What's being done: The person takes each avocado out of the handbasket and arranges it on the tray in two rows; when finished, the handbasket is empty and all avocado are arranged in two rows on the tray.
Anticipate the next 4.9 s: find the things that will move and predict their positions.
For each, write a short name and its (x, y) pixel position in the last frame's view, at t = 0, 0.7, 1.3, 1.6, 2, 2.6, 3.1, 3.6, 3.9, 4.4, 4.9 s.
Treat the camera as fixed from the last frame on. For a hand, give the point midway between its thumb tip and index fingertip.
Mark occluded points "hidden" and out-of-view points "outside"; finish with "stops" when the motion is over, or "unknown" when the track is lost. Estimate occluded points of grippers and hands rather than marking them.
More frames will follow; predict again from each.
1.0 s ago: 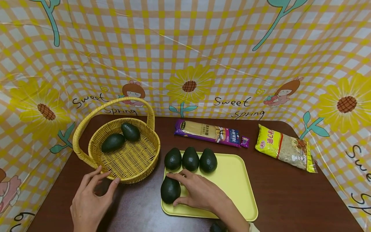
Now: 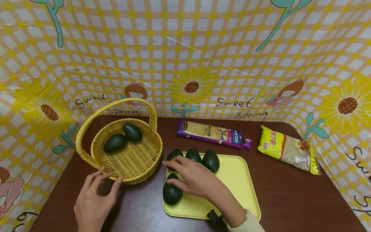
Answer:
right hand: (175, 171) (167, 158) (159, 149) (155, 147) (151, 145) (147, 141) (145, 138) (143, 135) (141, 134) (141, 135) (142, 137)

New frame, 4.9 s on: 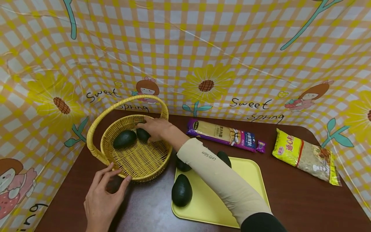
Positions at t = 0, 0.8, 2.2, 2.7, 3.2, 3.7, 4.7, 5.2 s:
dark green avocado: (144, 133) (146, 137) (148, 139) (151, 141) (159, 146) (173, 157) (186, 163) (191, 166)
right hand: (152, 135) (153, 139) (154, 141) (155, 144) (164, 149) (176, 158) (191, 166) (198, 168)

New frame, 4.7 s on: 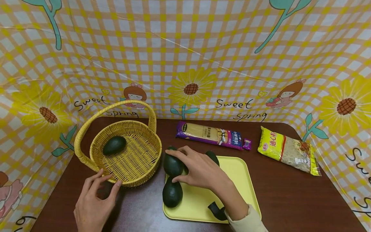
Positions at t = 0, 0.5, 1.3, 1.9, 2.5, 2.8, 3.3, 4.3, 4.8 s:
dark green avocado: (174, 162) (178, 165) (190, 172) (192, 180) (193, 189) (194, 190) stops
right hand: (179, 165) (186, 167) (196, 173) (198, 181) (198, 191) (199, 192) (198, 192) (199, 184) (194, 177)

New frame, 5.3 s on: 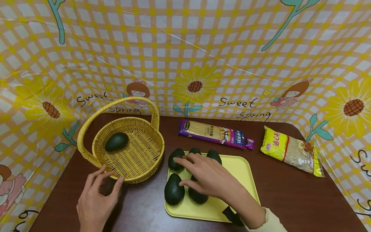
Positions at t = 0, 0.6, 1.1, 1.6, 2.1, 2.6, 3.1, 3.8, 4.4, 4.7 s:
right hand: (186, 170) (170, 162) (156, 156) (141, 156) (134, 151) (129, 147) (128, 146) (128, 146) (130, 145) (132, 145)

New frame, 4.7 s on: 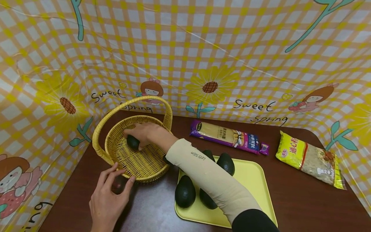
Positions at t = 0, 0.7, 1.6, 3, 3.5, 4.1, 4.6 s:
dark green avocado: (133, 141) (133, 142) (142, 135) (157, 134) (167, 137) (184, 145) (200, 151)
right hand: (143, 144) (142, 145) (150, 139) (165, 140) (174, 143) (190, 150) (206, 158)

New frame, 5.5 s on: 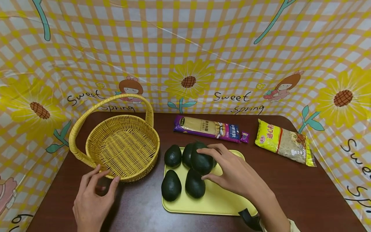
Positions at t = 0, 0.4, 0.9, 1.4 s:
dark green avocado: (202, 159) (209, 166) (213, 176) (214, 182)
right hand: (210, 164) (216, 171) (220, 180) (221, 185)

